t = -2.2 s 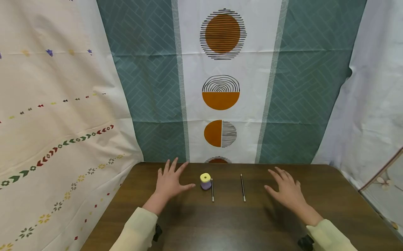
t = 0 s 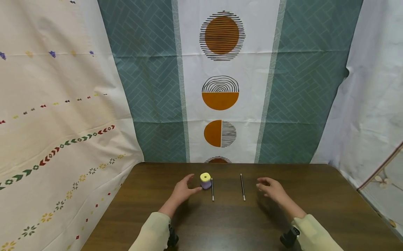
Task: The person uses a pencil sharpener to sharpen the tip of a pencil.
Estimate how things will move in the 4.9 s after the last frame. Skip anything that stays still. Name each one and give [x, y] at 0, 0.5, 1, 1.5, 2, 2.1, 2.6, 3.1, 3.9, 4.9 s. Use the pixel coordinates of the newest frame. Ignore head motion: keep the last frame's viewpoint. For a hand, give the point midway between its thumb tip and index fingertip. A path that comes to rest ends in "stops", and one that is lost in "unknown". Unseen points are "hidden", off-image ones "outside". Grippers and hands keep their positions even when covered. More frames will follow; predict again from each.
right hand: [256, 183] [251, 183] [245, 185] [243, 187] [242, 189] [242, 189] [241, 190] [242, 191] [242, 188] [245, 188]

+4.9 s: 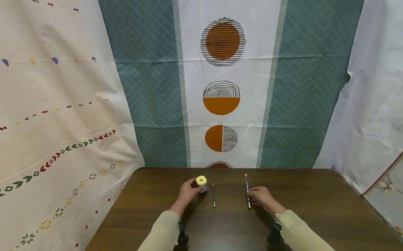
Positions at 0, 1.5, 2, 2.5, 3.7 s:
purple pencil sharpener with yellow lid: [201, 184] [192, 184] [191, 186] [194, 191] [211, 208]
black pencil with white eraser: [247, 191] [254, 188] [257, 189] [253, 195] [242, 214]
left hand: [199, 184] [189, 184] [187, 186] [191, 191] [211, 210]
right hand: [247, 194] [253, 191] [256, 193] [254, 199] [245, 219]

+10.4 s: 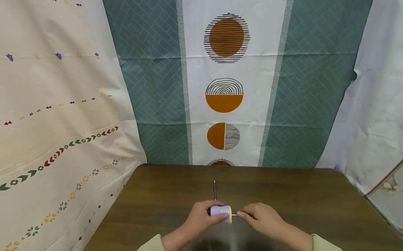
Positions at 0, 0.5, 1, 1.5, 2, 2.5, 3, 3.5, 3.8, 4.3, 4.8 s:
purple pencil sharpener with yellow lid: [220, 214] [220, 218] [225, 222] [220, 213] [222, 218] [224, 220] [219, 211] [223, 214] [221, 208] [219, 211] [225, 212]
black pencil with white eraser: [247, 215] [246, 216] [251, 224] [246, 213] [248, 216] [250, 221] [246, 209] [249, 216] [247, 210] [246, 209] [251, 214]
left hand: [226, 214] [224, 214] [229, 225] [225, 212] [226, 214] [229, 223] [223, 207] [229, 217] [226, 209] [225, 208] [230, 213]
right hand: [235, 220] [236, 217] [240, 229] [233, 216] [237, 217] [235, 228] [236, 211] [239, 223] [235, 213] [235, 210] [237, 217]

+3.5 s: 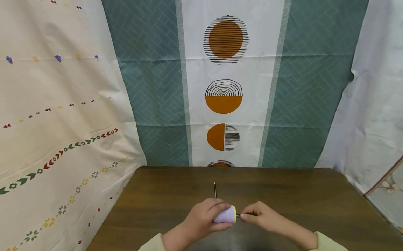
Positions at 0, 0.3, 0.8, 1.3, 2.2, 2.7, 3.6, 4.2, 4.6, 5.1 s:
purple pencil sharpener with yellow lid: [225, 215] [222, 209] [220, 212] [226, 213] [223, 214] [224, 216] [228, 217] [223, 213] [216, 209] [211, 207]
left hand: [230, 218] [227, 210] [226, 209] [232, 214] [229, 216] [229, 217] [233, 219] [226, 216] [221, 211] [216, 210]
right hand: [241, 223] [237, 214] [236, 210] [239, 218] [236, 219] [240, 217] [245, 224] [247, 223] [249, 221] [251, 221]

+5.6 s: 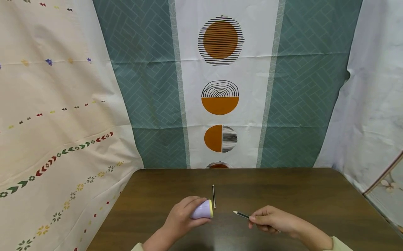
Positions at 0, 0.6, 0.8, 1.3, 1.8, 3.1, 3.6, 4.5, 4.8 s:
black pencil with white eraser: [257, 221] [255, 218] [253, 217] [251, 213] [251, 209] [249, 194] [248, 192] [244, 193] [245, 194]
right hand: [250, 224] [248, 220] [245, 217] [243, 212] [244, 208] [244, 193] [244, 191] [241, 192] [241, 193]

